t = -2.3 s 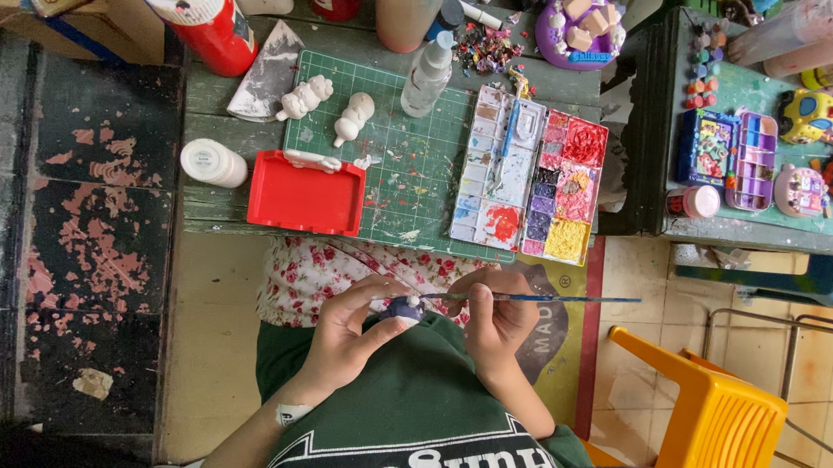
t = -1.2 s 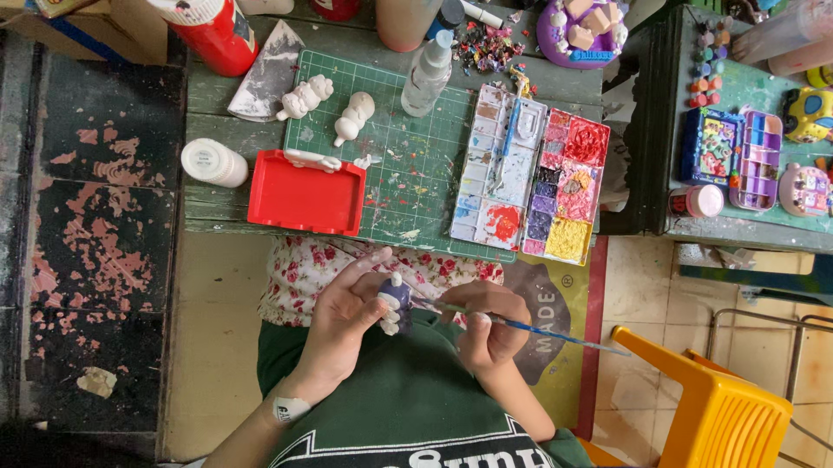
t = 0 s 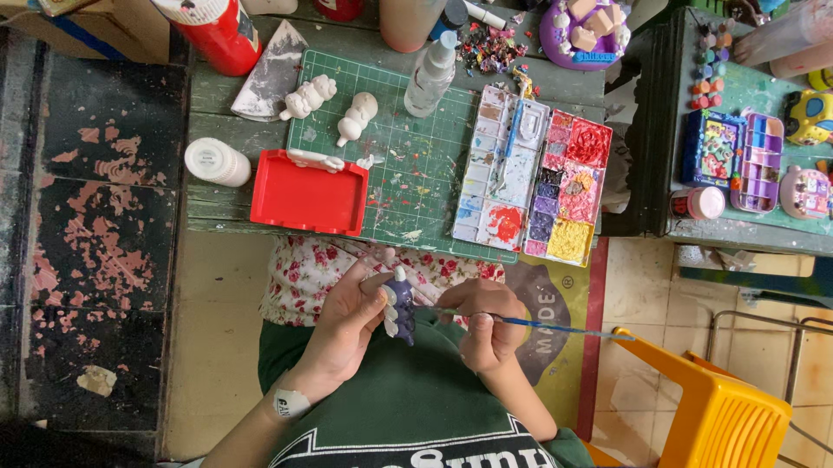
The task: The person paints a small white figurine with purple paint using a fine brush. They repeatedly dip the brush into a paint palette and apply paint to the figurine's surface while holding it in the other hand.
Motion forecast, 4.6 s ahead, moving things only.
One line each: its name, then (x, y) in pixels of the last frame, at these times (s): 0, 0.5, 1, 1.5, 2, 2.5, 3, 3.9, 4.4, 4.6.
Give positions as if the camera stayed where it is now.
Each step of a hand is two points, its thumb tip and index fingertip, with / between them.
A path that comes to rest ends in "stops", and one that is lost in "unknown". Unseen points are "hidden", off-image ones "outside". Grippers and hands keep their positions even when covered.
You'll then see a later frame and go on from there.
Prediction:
purple and white figurine: (400, 307) (405, 289) (352, 249) (396, 288) (374, 282) (374, 272) (387, 276) (389, 288) stops
fine blue paintbrush: (523, 322) (537, 281) (635, 218) (624, 247) (601, 250) (599, 241) (607, 258) (500, 288) (496, 310) (510, 308)
left hand: (382, 293)/(386, 255) (383, 273)/(394, 251) (332, 239)/(336, 218) (379, 272)/(391, 256) (360, 268)/(363, 256) (356, 261)/(362, 251) (366, 266)/(376, 250) (369, 270)/(390, 252) stops
right hand: (476, 313)/(466, 303) (495, 278)/(484, 276) (630, 191)/(605, 196) (616, 239)/(611, 238) (573, 239)/(575, 239) (583, 235)/(587, 234) (570, 237)/(579, 233) (468, 285)/(466, 284) (460, 297)/(458, 297) (469, 288)/(463, 283)

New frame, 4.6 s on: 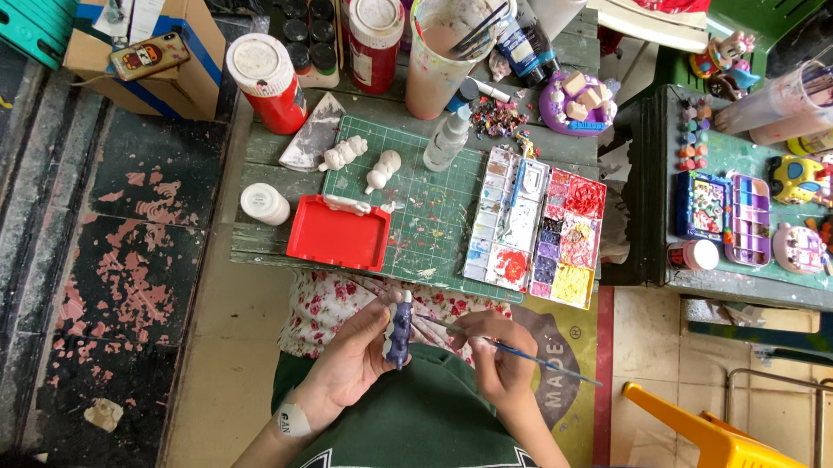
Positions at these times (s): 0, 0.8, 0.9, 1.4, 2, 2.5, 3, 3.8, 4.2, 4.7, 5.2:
purple and white figurine: (400, 330) (398, 332) (398, 332) (400, 332) (400, 331) (398, 334) (398, 336) (389, 311) (390, 314) (390, 313) (387, 306)
fine blue paintbrush: (515, 352) (511, 343) (501, 341) (514, 333) (504, 348) (508, 356) (502, 360) (588, 323) (598, 327) (630, 279) (609, 281)
left hand: (381, 311)/(401, 300) (385, 313)/(400, 303) (384, 315)/(401, 302) (386, 318)/(393, 298) (385, 317)/(396, 300) (382, 318)/(394, 303) (384, 318)/(397, 305) (373, 298)/(383, 285) (374, 298)/(384, 286) (375, 297)/(385, 286) (371, 295)/(379, 280)
right hand: (477, 332)/(472, 327) (477, 328)/(473, 327) (466, 332)/(463, 333) (485, 320)/(481, 320) (469, 336)/(467, 338) (471, 335)/(471, 332) (463, 346)/(460, 347) (567, 304)/(564, 300) (572, 305)/(573, 298) (618, 268)/(620, 271) (595, 272)/(598, 276)

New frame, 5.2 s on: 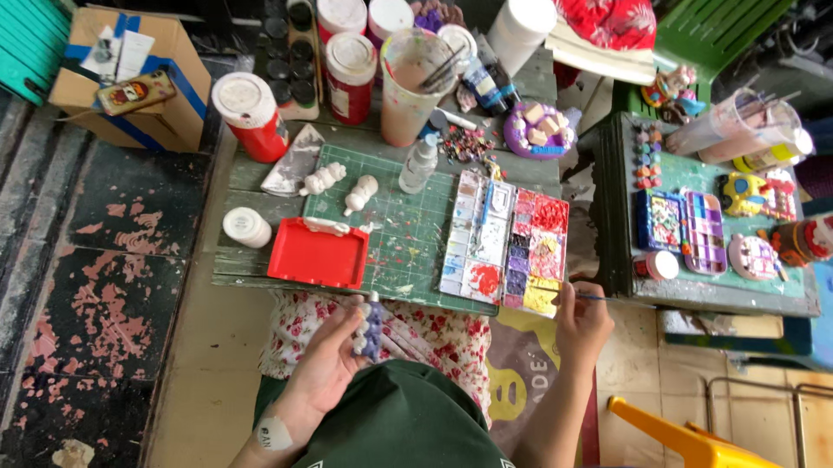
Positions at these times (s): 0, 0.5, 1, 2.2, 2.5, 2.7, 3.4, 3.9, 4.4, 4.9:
purple and white figurine: (370, 328) (343, 318) (361, 327) (384, 350) stops
fine blue paintbrush: (581, 294) (580, 303) (603, 313) (488, 364) (491, 360) (485, 364) (484, 350) (486, 348) (487, 347) (540, 324)
left hand: (353, 317)/(360, 303) (323, 307)/(332, 295) (342, 316)/(352, 300) (369, 340)/(374, 315) (376, 344)/(373, 316) (376, 342)/(374, 315) (371, 341)/(370, 315) (369, 340)/(370, 316) (377, 347)/(369, 319) (377, 347)/(364, 318)
right hand: (567, 286)/(570, 289) (554, 289)/(558, 293) (573, 296)/(571, 296) (461, 349)/(451, 353) (462, 342)/(453, 343) (451, 344)/(444, 345) (455, 335)/(445, 338) (454, 333)/(442, 335) (463, 332)/(449, 333) (505, 308)/(489, 309)

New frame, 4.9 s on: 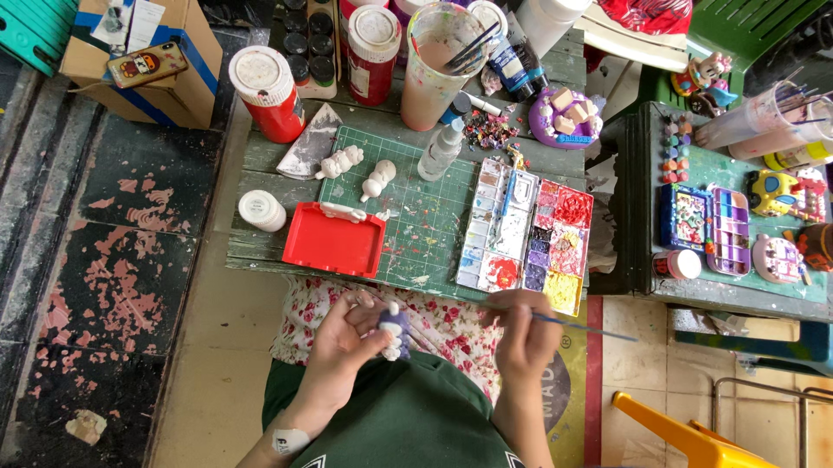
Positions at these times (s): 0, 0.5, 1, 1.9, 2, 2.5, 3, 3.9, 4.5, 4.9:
purple and white figurine: (394, 333) (396, 334) (393, 329) (399, 332) (398, 328) (388, 323) (387, 322) (390, 315) stops
fine blue paintbrush: (556, 321) (528, 341) (509, 340) (515, 343) (531, 343) (516, 344) (505, 348) (507, 348) (499, 346) (506, 353)
left hand: (388, 336)/(375, 305) (378, 330)/(376, 300) (400, 345)/(373, 311) (399, 350)/(373, 316) (393, 345)/(367, 311) (372, 322)/(361, 295) (371, 319)/(364, 293) (370, 312)/(368, 284) (370, 313)/(368, 287) (368, 313)/(363, 290)
right hand: (520, 303)/(504, 302) (505, 331)/(498, 328) (493, 332)/(484, 330) (498, 331)/(488, 329) (512, 330)/(501, 328) (490, 335)/(480, 335) (478, 339)/(465, 341) (485, 336)/(468, 336) (477, 333)/(464, 334) (484, 336)/(472, 333)

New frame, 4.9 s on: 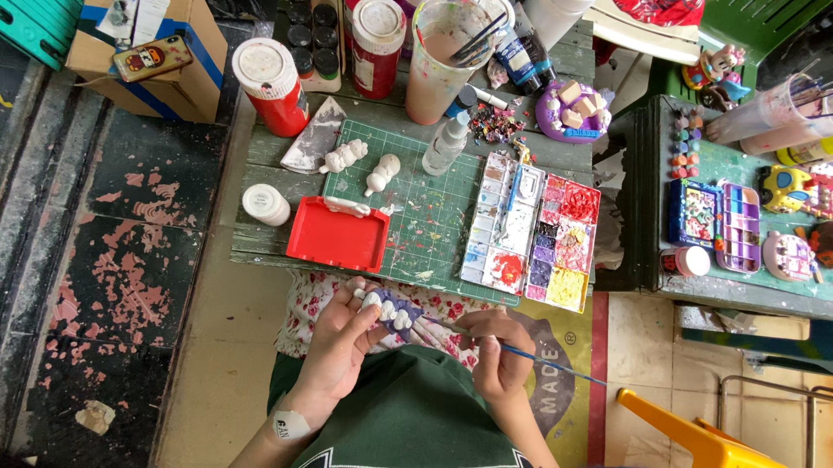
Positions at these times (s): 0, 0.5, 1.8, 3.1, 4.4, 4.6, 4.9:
purple and white figurine: (388, 309) (388, 309) (362, 302) (321, 308) (381, 305) (386, 313) (391, 321)
fine blue paintbrush: (512, 350) (503, 350) (589, 323) (568, 301) (514, 329) (505, 332) (520, 335)
left hand: (372, 309)/(367, 285) (367, 306)/(365, 287) (341, 294)/(349, 286) (300, 293)/(311, 276) (370, 306)/(350, 279) (380, 317)/(356, 281) (385, 324)/(367, 285)
right hand: (489, 332)/(477, 330) (478, 330)/(468, 332) (570, 302)/(559, 301) (548, 287)/(556, 294) (504, 324)/(494, 315) (478, 323)/(482, 317) (495, 324)/(493, 322)

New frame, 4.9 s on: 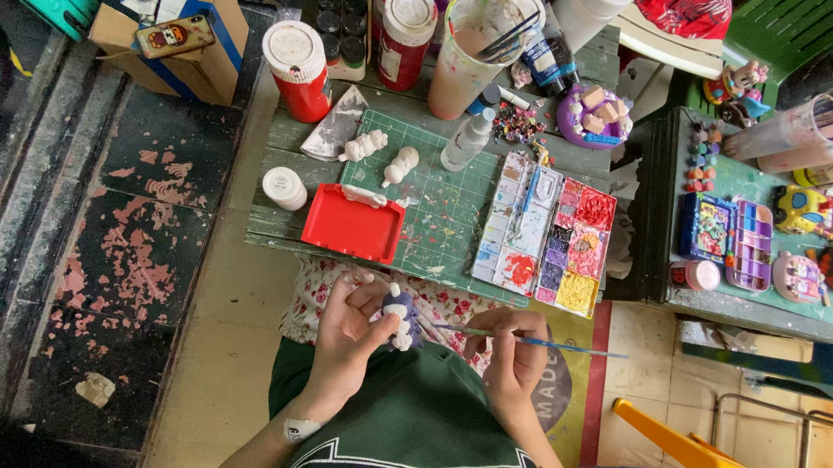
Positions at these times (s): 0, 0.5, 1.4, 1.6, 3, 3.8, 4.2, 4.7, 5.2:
purple and white figurine: (400, 317) (407, 325) (411, 331) stops
fine blue paintbrush: (527, 341) (514, 347) (512, 350) (512, 351) (512, 351) (514, 352) (514, 355) stops
left hand: (393, 320)/(377, 280) (403, 330)/(378, 293) (409, 338)/(384, 297) (410, 337)/(386, 297) (408, 336)/(383, 297) (406, 337)/(380, 298) (405, 336)/(379, 297) (402, 335)/(376, 296) (406, 338)/(385, 293)
right hand: (503, 328)/(501, 325) (481, 333)/(488, 330) (473, 334)/(478, 333) (473, 335)/(478, 333) (471, 335)/(475, 334) (471, 336)/(475, 335) (470, 337)/(474, 336) (484, 343)/(496, 337) (473, 351)/(484, 343)

